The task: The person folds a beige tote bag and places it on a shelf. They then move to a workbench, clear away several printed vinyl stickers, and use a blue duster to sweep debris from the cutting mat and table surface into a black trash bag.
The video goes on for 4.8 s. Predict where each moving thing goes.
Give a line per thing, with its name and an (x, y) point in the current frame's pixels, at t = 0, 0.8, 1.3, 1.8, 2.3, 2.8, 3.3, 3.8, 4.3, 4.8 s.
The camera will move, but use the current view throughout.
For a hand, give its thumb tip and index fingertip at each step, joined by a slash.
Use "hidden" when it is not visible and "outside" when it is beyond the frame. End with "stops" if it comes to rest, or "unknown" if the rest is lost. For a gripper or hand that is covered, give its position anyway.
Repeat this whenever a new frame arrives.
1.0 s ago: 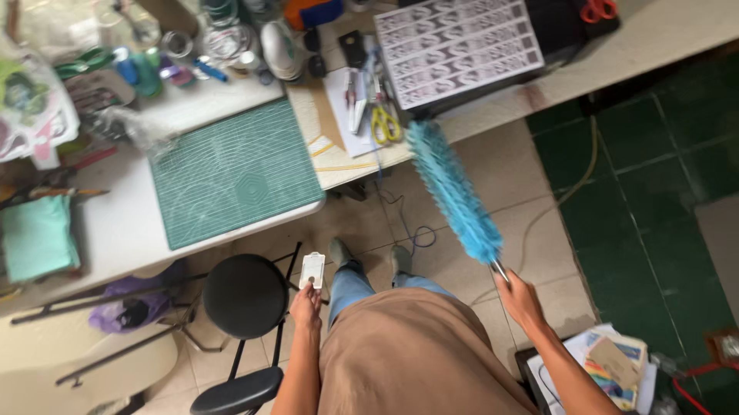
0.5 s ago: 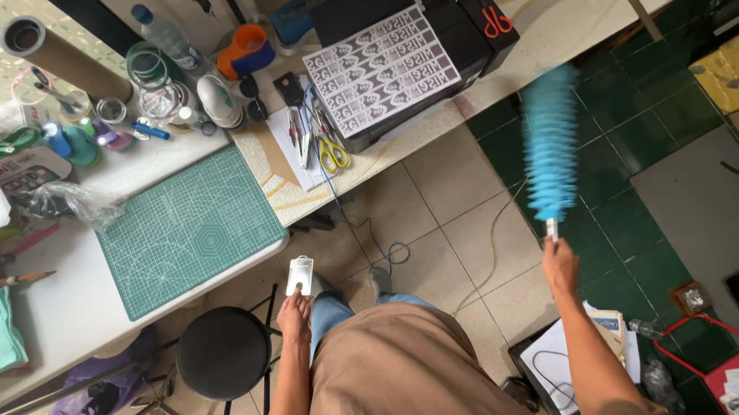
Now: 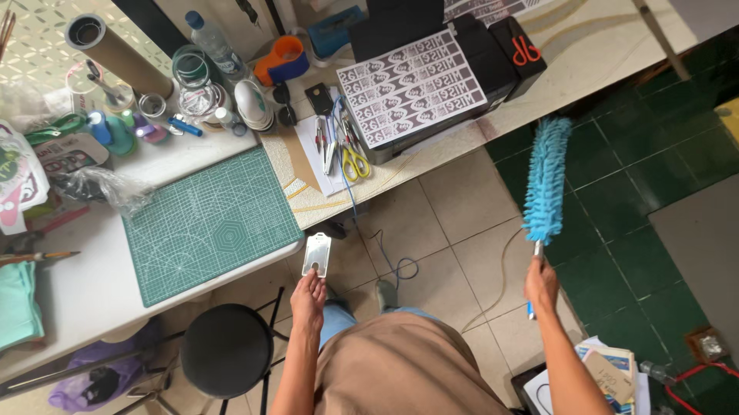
blue fluffy duster: (543, 207) (559, 145) (555, 187) (274, 186) (292, 219) (276, 219) stops
clear plastic badge holder: (316, 255) (324, 264) (303, 265) (240, 272) (160, 258) (164, 191) (235, 160) (302, 95) hidden hidden
left hand: (311, 267)/(316, 266) (318, 275)/(323, 273) (301, 281)/(304, 279) (241, 283)/(245, 282) (161, 267)/(168, 266) (156, 190)/(166, 190) (191, 190)/(204, 188) (177, 229)/(188, 226) (182, 235)/(191, 231) (148, 232)/(158, 227)
right hand: (529, 245)/(524, 262) (541, 177)/(538, 194) (558, 158)/(556, 169) (316, 216)/(314, 202) (302, 229)/(307, 222) (247, 195)/(250, 181) (224, 160)/(232, 148) (298, 94)/(300, 78) (291, 77)/(294, 78) (70, 187)/(67, 159)

